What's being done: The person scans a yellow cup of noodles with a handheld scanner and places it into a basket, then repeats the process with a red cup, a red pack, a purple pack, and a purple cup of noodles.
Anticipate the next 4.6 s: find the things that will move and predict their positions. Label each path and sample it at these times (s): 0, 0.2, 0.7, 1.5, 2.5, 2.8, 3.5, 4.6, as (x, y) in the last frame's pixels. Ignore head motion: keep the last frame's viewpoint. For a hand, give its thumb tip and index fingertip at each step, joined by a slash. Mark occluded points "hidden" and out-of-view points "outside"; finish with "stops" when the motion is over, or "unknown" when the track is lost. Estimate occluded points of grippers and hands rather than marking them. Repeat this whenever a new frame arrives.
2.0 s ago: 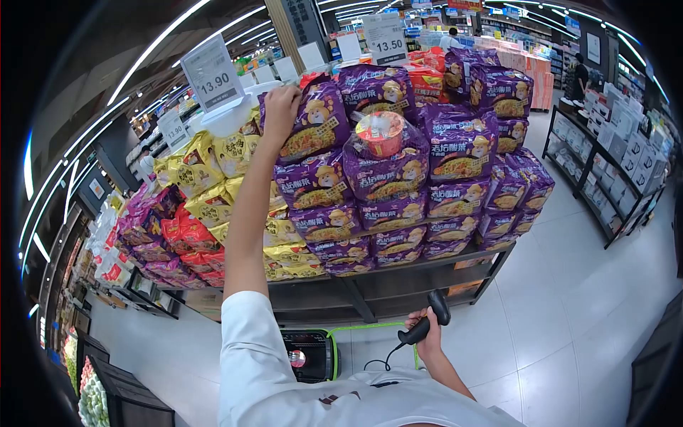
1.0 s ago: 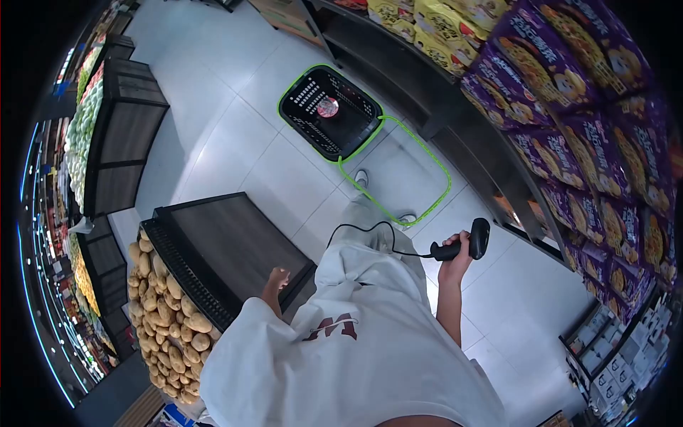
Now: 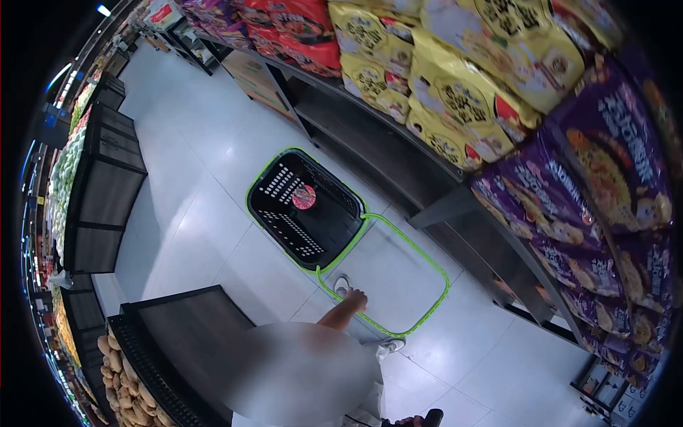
black handheld barcode scanner: (430, 418) outside outside outside outside (611, 413) (645, 352) (676, 227)
black shopping basket with green handle: (306, 209) (307, 213) (339, 268) (377, 304) (492, 395) (505, 394) (552, 373) (607, 303)
left hand: (362, 310)/(362, 300) (369, 341)/(363, 330) (453, 378)/(442, 381) (469, 389)/(465, 390) (548, 417)/(544, 418) (569, 390)/(567, 394) (612, 338)/(611, 342) (636, 248)/(636, 253)
right hand: (414, 419)/(411, 417) outside outside outside outside (613, 410)/(612, 411) (646, 349)/(644, 349) (675, 226)/(674, 226)

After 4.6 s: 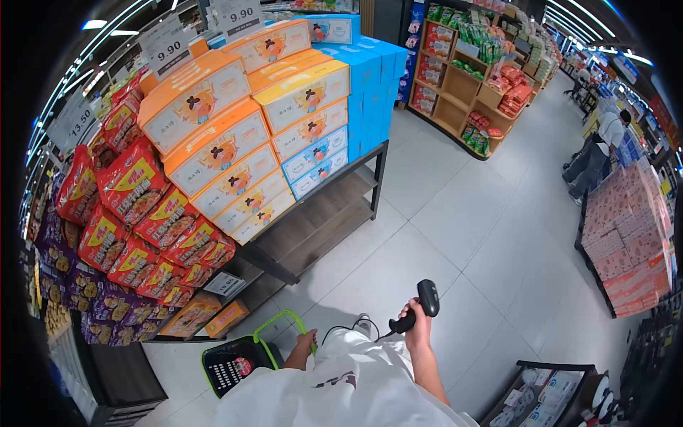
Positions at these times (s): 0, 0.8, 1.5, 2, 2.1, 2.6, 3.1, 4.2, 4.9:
black handheld barcode scanner: (423, 304) (508, 179) (487, 114) (467, 79) (462, 74) (440, 53) (408, 42) (334, 23) (299, 26)
black shopping basket with green handle: (239, 366) (298, 328) (353, 289) (374, 265) (381, 259) (412, 211) (409, 188) (369, 132) (328, 114)
left hand: (317, 328)/(314, 334) (376, 254)/(375, 261) (439, 201)/(435, 206) (439, 178)/(440, 182) (441, 175)/(443, 177) (442, 130)/(445, 133) (403, 106)/(404, 109) (344, 78)/(348, 78) (295, 66)/(297, 69)
right hand: (412, 301)/(413, 302) (503, 175)/(502, 178) (482, 116)/(482, 116) (463, 80)/(462, 81) (459, 75)/(458, 76) (439, 54)/(438, 55) (406, 43)/(406, 44) (333, 24)/(332, 25) (298, 27)/(298, 28)

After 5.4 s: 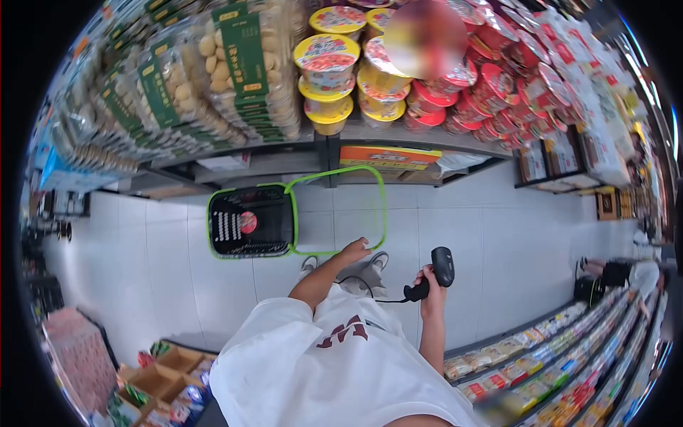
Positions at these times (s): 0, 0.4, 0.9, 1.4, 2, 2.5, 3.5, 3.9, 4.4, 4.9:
black handheld barcode scanner: (438, 271) (426, 230) (381, 263) (393, 277) (389, 271) (390, 273) (414, 268) (454, 229) (468, 232) (448, 211)
black shopping basket with green handle: (252, 221) (342, 202) stops
red cup of noodles: (248, 222) (248, 222) (248, 222) (337, 192) (335, 197) (345, 201) (397, 204) (494, 270) (507, 304) (420, 223)
left hand: (372, 252)/(368, 244) (341, 262)/(337, 261) (325, 257)/(323, 257) (330, 217)/(326, 224) (323, 215)/(320, 220) (325, 213)/(323, 216) (353, 212)/(356, 211) (428, 219)/(426, 211) (433, 274)/(420, 220) (348, 172)/(373, 163)
right hand: (426, 270)/(427, 269) (416, 231)/(417, 232) (373, 268)/(374, 268) (385, 278)/(386, 279) (382, 271)/(381, 272) (382, 273)/(382, 274) (406, 266)/(404, 267) (446, 235)/(430, 225) (452, 236)/(437, 218) (429, 215)/(421, 200)

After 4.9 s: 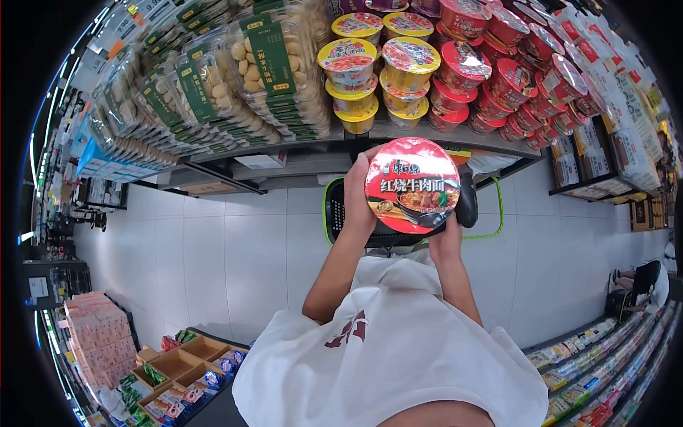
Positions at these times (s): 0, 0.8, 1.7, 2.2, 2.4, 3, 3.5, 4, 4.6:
black handheld barcode scanner: (467, 201) (502, 161) (529, 162) (522, 162) (540, 177) (555, 198) (468, 176) (457, 206) (450, 258)
red cup of noodles: (412, 186) (452, 145) (471, 118) (477, 133) (480, 74) (478, 42) stops
left hand: (361, 154)/(387, 148) (418, 136)/(419, 120) (447, 102)/(448, 96) (479, 121)/(467, 95) (505, 92)/(465, 55) (498, 94)/(477, 71) (490, 194)/(488, 201) (482, 224)/(476, 226) (474, 272)/(467, 274)
right hand: (448, 204)/(441, 190) (492, 159)/(480, 147) (513, 159)/(509, 139) (513, 159)/(508, 149) (537, 168)/(528, 158) (553, 190)/(545, 182) (613, 216)/(615, 185) unknown

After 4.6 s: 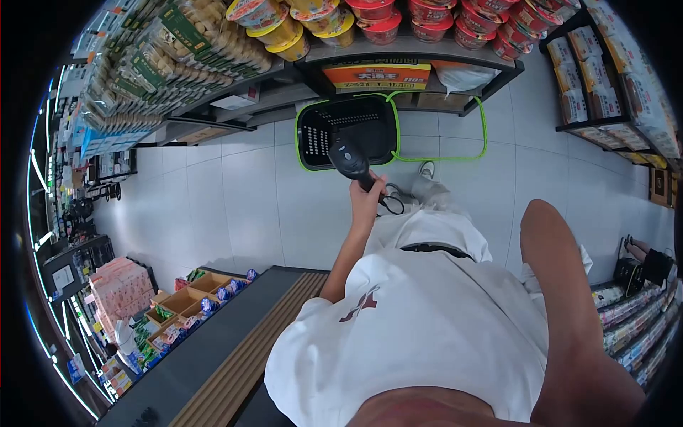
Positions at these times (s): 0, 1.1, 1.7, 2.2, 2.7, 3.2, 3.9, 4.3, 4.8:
black handheld barcode scanner: (350, 161) (490, 157) (532, 152) (594, 146) (557, 123) (551, 160) (589, 141) (598, 115) (603, 77)
black shopping basket with green handle: (348, 130) (348, 130) (348, 130) (348, 130) (348, 130) (350, 133) (402, 132) (447, 139) (478, 134)
left hand: (384, 178)/(376, 179) (516, 183)/(509, 184) (550, 182)/(544, 177) (557, 172)/(556, 153) (459, 135)/(452, 136) (492, 136)/(477, 138) (520, 145)/(515, 156) (550, 157)/(545, 167) (556, 102)/(556, 109)

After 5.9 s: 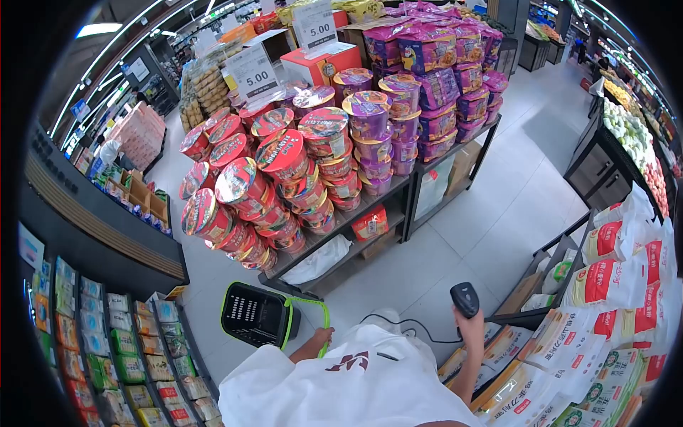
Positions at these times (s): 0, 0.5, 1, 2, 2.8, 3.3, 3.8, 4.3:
black handheld barcode scanner: (464, 300) (464, 282) (490, 213) (505, 181) (506, 181) (499, 191) (482, 191) (490, 191)
black shopping basket with green handle: (257, 316) (288, 319) (309, 317) (381, 290) (411, 262) stops
left hand: (335, 329)/(332, 334) (384, 320)/(379, 324) (400, 272)/(399, 278) (438, 203)/(427, 210) (467, 228)/(464, 235) (460, 228)/(458, 233) (407, 67)/(399, 69) (341, 82)/(337, 91)
right hand: (454, 307)/(458, 312) (459, 292)/(463, 296) (490, 221)/(494, 222) (513, 185)/(508, 183) (515, 187)/(508, 183) (510, 195)/(501, 191) (493, 198)/(486, 193) (497, 198)/(494, 194)

